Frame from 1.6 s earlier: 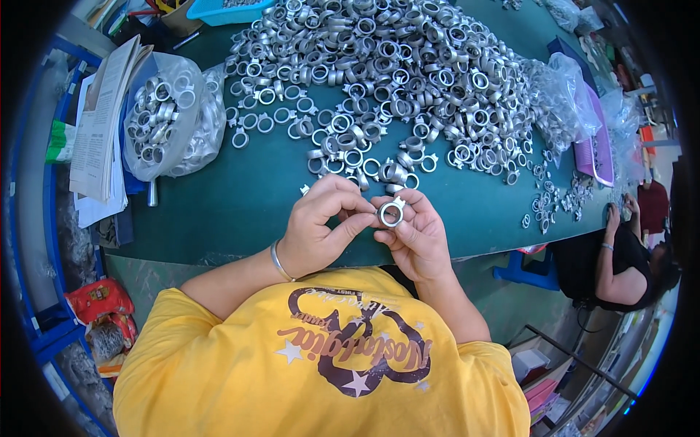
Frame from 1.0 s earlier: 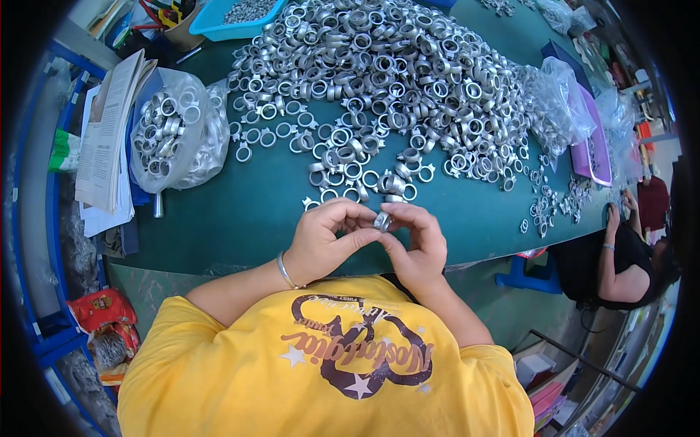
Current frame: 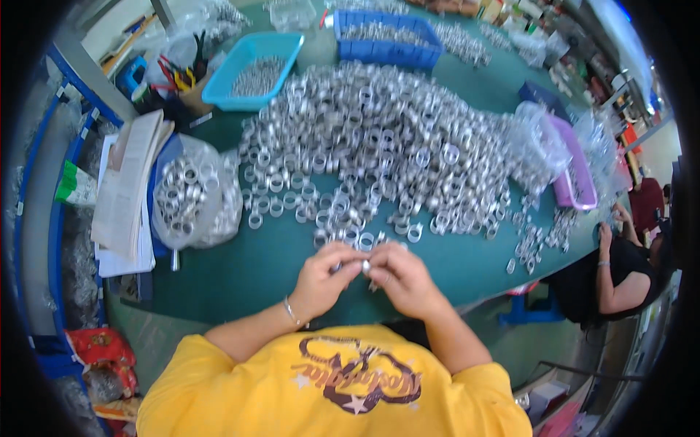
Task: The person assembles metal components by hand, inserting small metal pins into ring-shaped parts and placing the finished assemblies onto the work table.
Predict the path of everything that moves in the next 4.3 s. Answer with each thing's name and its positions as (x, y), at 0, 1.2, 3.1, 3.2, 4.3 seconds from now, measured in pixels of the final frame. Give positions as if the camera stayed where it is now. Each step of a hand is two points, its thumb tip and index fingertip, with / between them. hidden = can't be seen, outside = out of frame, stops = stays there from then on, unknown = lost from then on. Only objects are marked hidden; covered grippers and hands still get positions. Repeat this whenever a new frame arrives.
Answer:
silver metal ring: (365, 267) (368, 275) (374, 284) (373, 284) hidden
left hand: (355, 266)/(363, 255) (361, 283)/(365, 282) (365, 293)/(370, 288) (365, 293)/(369, 288) (352, 281)/(352, 276)
right hand: (371, 273)/(371, 267) (367, 290)/(370, 261) (382, 283)/(373, 269) unknown

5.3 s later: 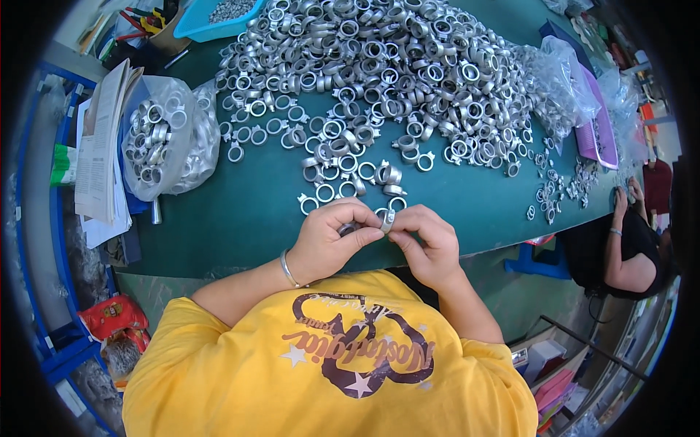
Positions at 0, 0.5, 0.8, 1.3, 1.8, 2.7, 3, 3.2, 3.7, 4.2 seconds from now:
silver metal ring: (347, 229) (346, 234) (344, 229) hidden hidden hidden (346, 244) (347, 242) hidden hidden
silver metal ring: (387, 221) (390, 229) (392, 224) (368, 229) (346, 234) (343, 223) hidden hidden hidden hidden
silver metal ring: (393, 190) (393, 190) (393, 190) (392, 193) (376, 223) (394, 218) (368, 232) (373, 236) (365, 218) hidden
silver metal ring: (397, 204) (397, 204) (397, 204) (397, 204) (397, 204) (397, 204) (397, 204) (397, 204) (394, 212) (394, 224)
left hand: (377, 234)/(376, 226) (376, 237)/(375, 229) (371, 230)/(375, 221) (370, 224)/(372, 223) (374, 241)/(374, 228) (368, 227)/(364, 219) (365, 208)/(375, 221) (366, 218)/(372, 223) (386, 225)/(386, 216) (381, 236)/(380, 228)
right hand: (393, 229)/(394, 223) (400, 224)/(390, 211) (396, 236)/(401, 211) (402, 199)/(406, 190) (387, 226)/(391, 201) (394, 232)/(394, 204) (395, 225)/(402, 213) (428, 185)/(434, 181) (399, 207)/(398, 202) (400, 214)/(389, 205)

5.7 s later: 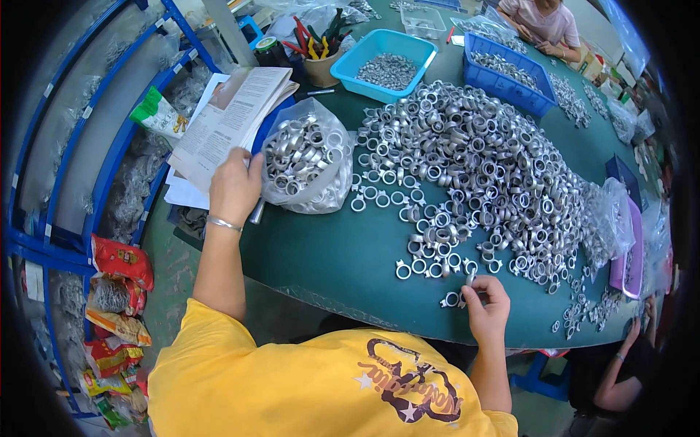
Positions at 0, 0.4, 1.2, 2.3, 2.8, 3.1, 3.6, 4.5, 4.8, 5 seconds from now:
clear plastic bag of rings: (306, 158) (305, 159) (284, 140) (297, 144) stops
silver metal ring: (470, 273) hidden hidden (463, 276) (465, 294) (468, 295) (435, 287) (429, 289) stops
left hand: (257, 154)/(246, 153) (272, 160)/(266, 149) (239, 152)/(229, 142) (440, 286)/(442, 281) (451, 304)/(453, 296) (452, 298)/(454, 291) (435, 285)/(441, 279) (444, 303)/(447, 298) (442, 295)/(445, 289) (446, 293)/(446, 294)
right hand: (464, 288)/(470, 285) (396, 188)/(405, 195) (360, 108)/(367, 103) (461, 290)/(464, 283) (473, 293)/(469, 282) (467, 304)/(471, 284) (467, 288)/(471, 282) (471, 294)/(462, 288) (465, 306)/(476, 288) (459, 310)/(477, 292)

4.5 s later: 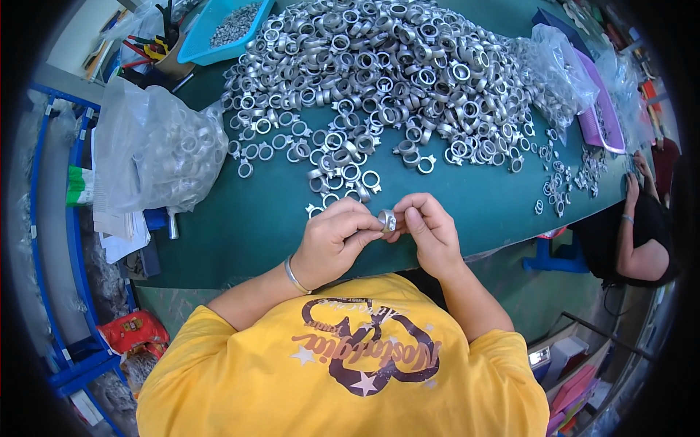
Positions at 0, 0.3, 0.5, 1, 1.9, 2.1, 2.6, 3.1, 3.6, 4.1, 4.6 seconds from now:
silver metal ring: (387, 221) (391, 219) (394, 221) (337, 216) (354, 225) (352, 232) (350, 239) (350, 241) hidden hidden hidden
silver metal ring: hidden hidden hidden (410, 218) (393, 224) (391, 224) (389, 230) (389, 233) (347, 210) (349, 230) (345, 228)
left hand: (378, 233)/(378, 227) (373, 225)/(372, 217) (375, 222)/(379, 221) (362, 214)/(363, 212) (385, 232)/(384, 224) (384, 232)/(381, 221) (383, 238)/(377, 226) (382, 237)/(379, 227) (348, 210)/(352, 201) (379, 235)/(374, 234) (377, 233)/(375, 226)
right hand: (407, 210)/(395, 207) (402, 229)/(408, 203) (397, 235)/(409, 207) (416, 212)/(419, 205) (394, 240)/(402, 211) (393, 239)/(397, 217) (394, 237)/(397, 222) (394, 239)/(398, 225) (398, 225)/(394, 208) (384, 234)/(391, 215) (385, 234)/(386, 222)

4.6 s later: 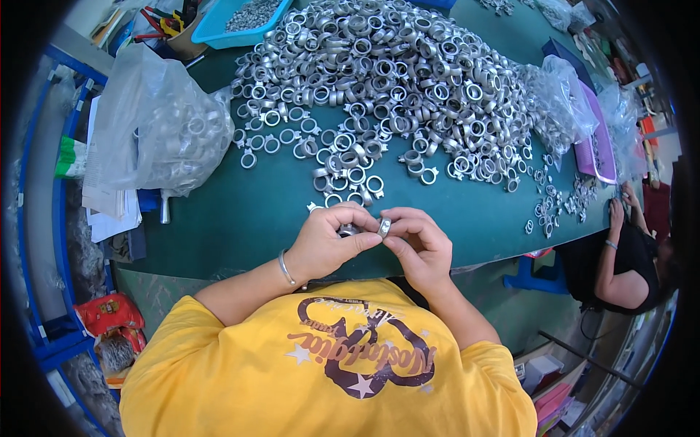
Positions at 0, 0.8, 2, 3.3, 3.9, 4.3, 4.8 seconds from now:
silver metal ring: (374, 184) (374, 184) (387, 187) (371, 214) (379, 222) (375, 229) (374, 231)
left hand: (377, 238)/(376, 230) (375, 235)/(374, 231) (177, 138)/(192, 151) (365, 224)/(367, 220) (362, 236)/(365, 220) (364, 234)/(370, 228) (364, 233)/(367, 229)
right hand: (385, 239)/(388, 228) (394, 248)/(403, 217) (401, 201)/(391, 190) (377, 228)/(377, 216) (388, 228)/(383, 204) (385, 225)/(380, 220) (384, 226)/(377, 224)

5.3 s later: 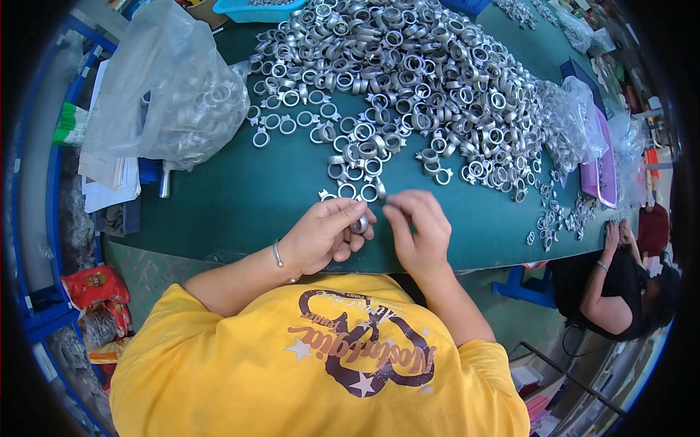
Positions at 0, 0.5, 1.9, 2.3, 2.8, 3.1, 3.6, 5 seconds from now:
silver metal ring: (381, 190) (384, 214) (340, 229) (341, 219) (345, 221) (341, 211) hidden hidden
silver metal ring: (369, 193) (369, 193) (369, 193) (375, 215) (379, 221) (390, 216) (309, 231) (320, 239)
silver metal ring: (347, 191) (347, 191) (347, 191) (347, 191) (347, 191) (347, 191) (349, 192) (333, 232)
left hand: (360, 203)/(373, 218) (377, 226)/(374, 218) (354, 214)/(359, 217) (367, 227)/(366, 219) (372, 228)/(373, 223) (364, 215)/(366, 214) (326, 200)/(333, 206) (337, 203)/(349, 207)
right hand: (386, 209)/(392, 202) (379, 227)/(384, 219) (382, 209)/(378, 200) (375, 225)/(378, 221) (379, 233)/(383, 228) (391, 229)/(409, 210) (361, 204)/(359, 194) (385, 215)/(377, 208)

